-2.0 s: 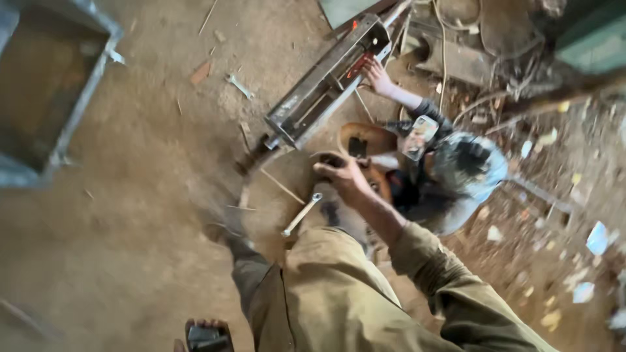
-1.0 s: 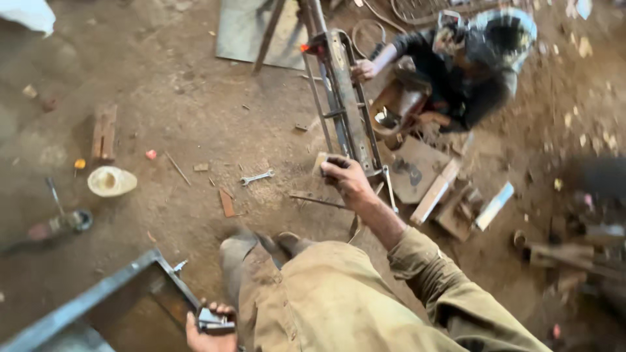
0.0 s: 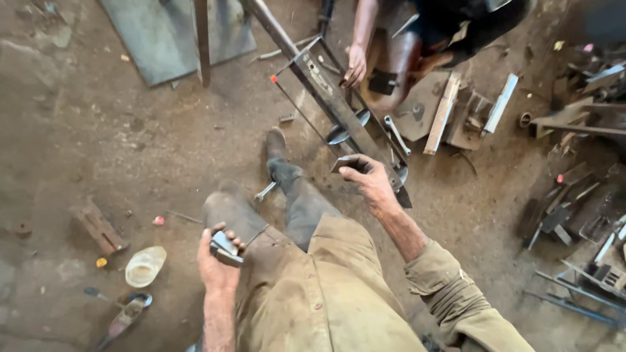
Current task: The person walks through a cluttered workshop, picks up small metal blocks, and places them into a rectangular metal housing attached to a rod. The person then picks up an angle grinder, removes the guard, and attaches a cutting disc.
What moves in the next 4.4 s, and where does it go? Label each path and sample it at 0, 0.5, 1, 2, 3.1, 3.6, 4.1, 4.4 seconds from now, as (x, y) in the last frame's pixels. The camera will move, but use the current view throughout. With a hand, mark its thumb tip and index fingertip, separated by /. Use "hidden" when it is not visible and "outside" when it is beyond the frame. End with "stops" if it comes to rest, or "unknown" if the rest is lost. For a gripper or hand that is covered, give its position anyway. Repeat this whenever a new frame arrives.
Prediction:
bunch of small metal blocks: (225, 248) (245, 179) (304, 126) (305, 101) (303, 95) (300, 97) stops
small flat metal block: (343, 164) (351, 123) (330, 63) (314, 52) (315, 47) (319, 40) (311, 52) (309, 52)
metal housing on a rod: (337, 112) (337, 112) (337, 112) (328, 111) (331, 118) (331, 117) (327, 122) (326, 120)
left hand: (206, 234)/(223, 228) (238, 159)/(250, 160) (300, 109)/(308, 111) (295, 89)/(304, 91) (298, 88)/(305, 87) (296, 91)/(305, 102) (292, 97)/(302, 104) (293, 95)/(302, 98)
right hand: (344, 172)/(343, 164) (353, 124)/(352, 119) (337, 66)/(337, 62) (326, 51)/(313, 61) (332, 49)/(310, 58) (339, 38)/(311, 54) (323, 62)/(313, 55) (320, 63)/(313, 54)

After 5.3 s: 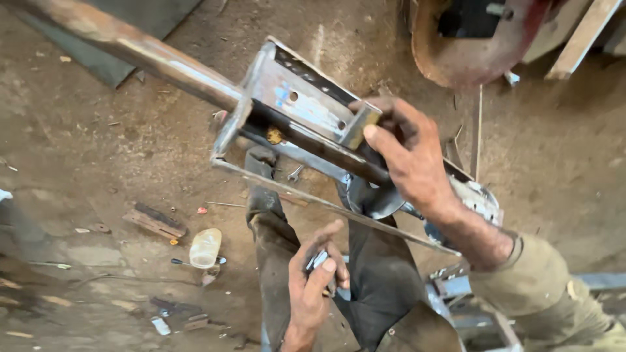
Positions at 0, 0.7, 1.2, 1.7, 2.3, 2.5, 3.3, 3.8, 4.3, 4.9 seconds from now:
bunch of small metal blocks: (323, 269) (302, 235) (270, 217) (258, 210) (250, 214) (250, 211) (248, 210) (247, 207) (249, 218) (305, 246)
small flat metal block: (360, 125) (322, 207) (280, 133) (266, 127) (250, 132) (252, 123) (253, 127) (251, 127) (270, 119) (383, 84)
metal housing on a rod: (352, 161) (343, 152) (355, 143) (357, 149) (359, 159) (358, 158) (360, 152) (357, 151) (355, 151) (356, 156)
left hand: (332, 258)/(338, 225) (300, 223)/(299, 188) (255, 205)/(273, 196) (242, 206)/(263, 177) (234, 212)/(257, 181) (232, 208)/(249, 173) (235, 206)/(255, 168) (232, 201)/(256, 164) (235, 212)/(257, 190) (307, 225)/(314, 208)
right hand: (371, 128)/(360, 115) (333, 206)/(337, 194) (289, 145)/(298, 124) (279, 134)/(269, 140) (265, 131)/(251, 139) (265, 126)/(250, 131) (280, 115)/(255, 133) (288, 120)/(256, 136) (310, 132)/(282, 131) (383, 106)/(384, 95)

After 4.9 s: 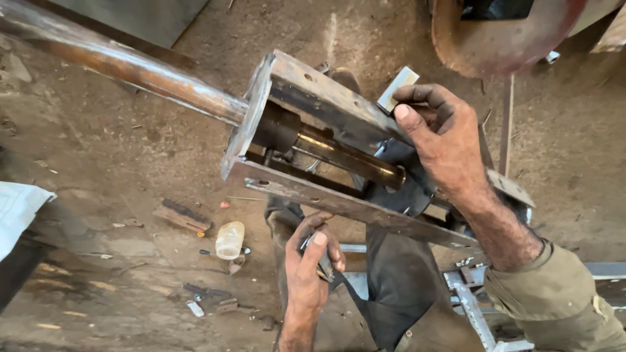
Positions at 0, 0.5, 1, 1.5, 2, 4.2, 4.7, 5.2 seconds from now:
bunch of small metal blocks: (319, 258) (307, 235) (299, 219) (293, 184) (291, 234) (233, 263) (230, 261) (224, 260)
small flat metal block: (398, 90) (394, 160) (380, 179) (342, 213) (327, 217) hidden hidden (236, 192)
metal housing on a rod: (370, 166) (371, 165) (387, 166) (386, 164) (392, 166) (347, 266) stops
left hand: (320, 238)/(328, 218) (308, 211)/(312, 203) (309, 203)/(307, 204) (305, 174)/(304, 175) (272, 218)/(292, 208) (237, 249)/(242, 234) (234, 248)/(239, 234) (207, 244)/(230, 232)
right hand: (398, 115)/(400, 100) (377, 214)/(395, 172) (361, 233)/(379, 192) (330, 259)/(341, 219) (320, 250)/(326, 220) unknown

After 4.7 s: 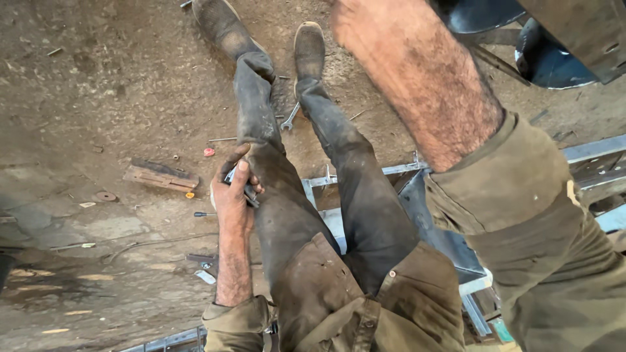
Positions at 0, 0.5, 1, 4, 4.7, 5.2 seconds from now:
bunch of small metal blocks: (244, 185) (239, 177) (241, 131) (232, 131) (231, 128) (235, 112)
small flat metal block: hidden (244, 10) (222, 158) (215, 154) (213, 150) (216, 138)
small flat metal block: hidden hidden (253, 155) hidden hidden (268, 82)
small flat metal block: hidden hidden hidden (244, 148) (243, 145) (248, 133)
left hand: (246, 163)/(246, 149) (208, 156)/(236, 138) (169, 119)/(220, 86) (170, 122)/(213, 88) (165, 120)/(211, 84) (164, 103)/(218, 59)

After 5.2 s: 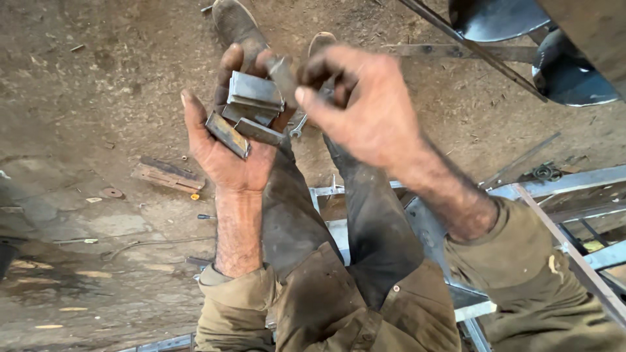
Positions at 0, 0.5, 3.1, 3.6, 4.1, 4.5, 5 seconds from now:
bunch of small metal blocks: (248, 110) (260, 99) (254, 117) (252, 120) (254, 120) (332, 127) (483, 176)
small flat metal block: (284, 80) (243, 134) hidden hidden hidden hidden hidden
small flat metal block: (259, 132) (269, 129) hidden hidden hidden (385, 109) (516, 171)
left hand: (179, 96)/(235, 56) (191, 94)/(241, 53) (204, 106)/(241, 74) (201, 111)/(239, 80) (201, 113)/(238, 78) (347, 130)/(348, 110) (516, 176)/(516, 163)
right hand: (302, 94)/(304, 83) (281, 149)/(283, 125) unknown

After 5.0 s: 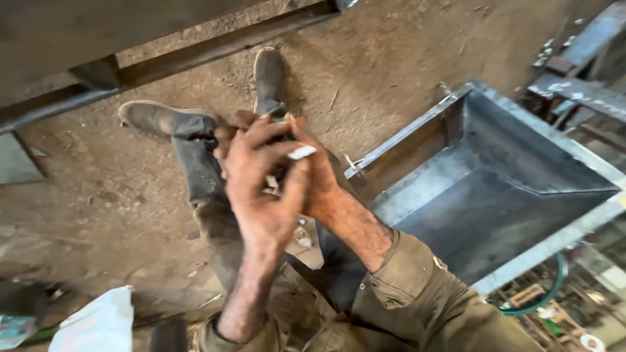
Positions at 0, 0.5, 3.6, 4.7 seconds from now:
bunch of small metal blocks: (272, 179) (369, 120) (372, 137) (372, 131)
left hand: (302, 158)/(294, 144) (409, 146)/(414, 127) (299, 12)/(287, 22) (299, 23)/(289, 24)
right hand: (295, 117)/(254, 124) (379, 100)/(343, 88) (394, 121)/(363, 120) (392, 113)/(363, 117)

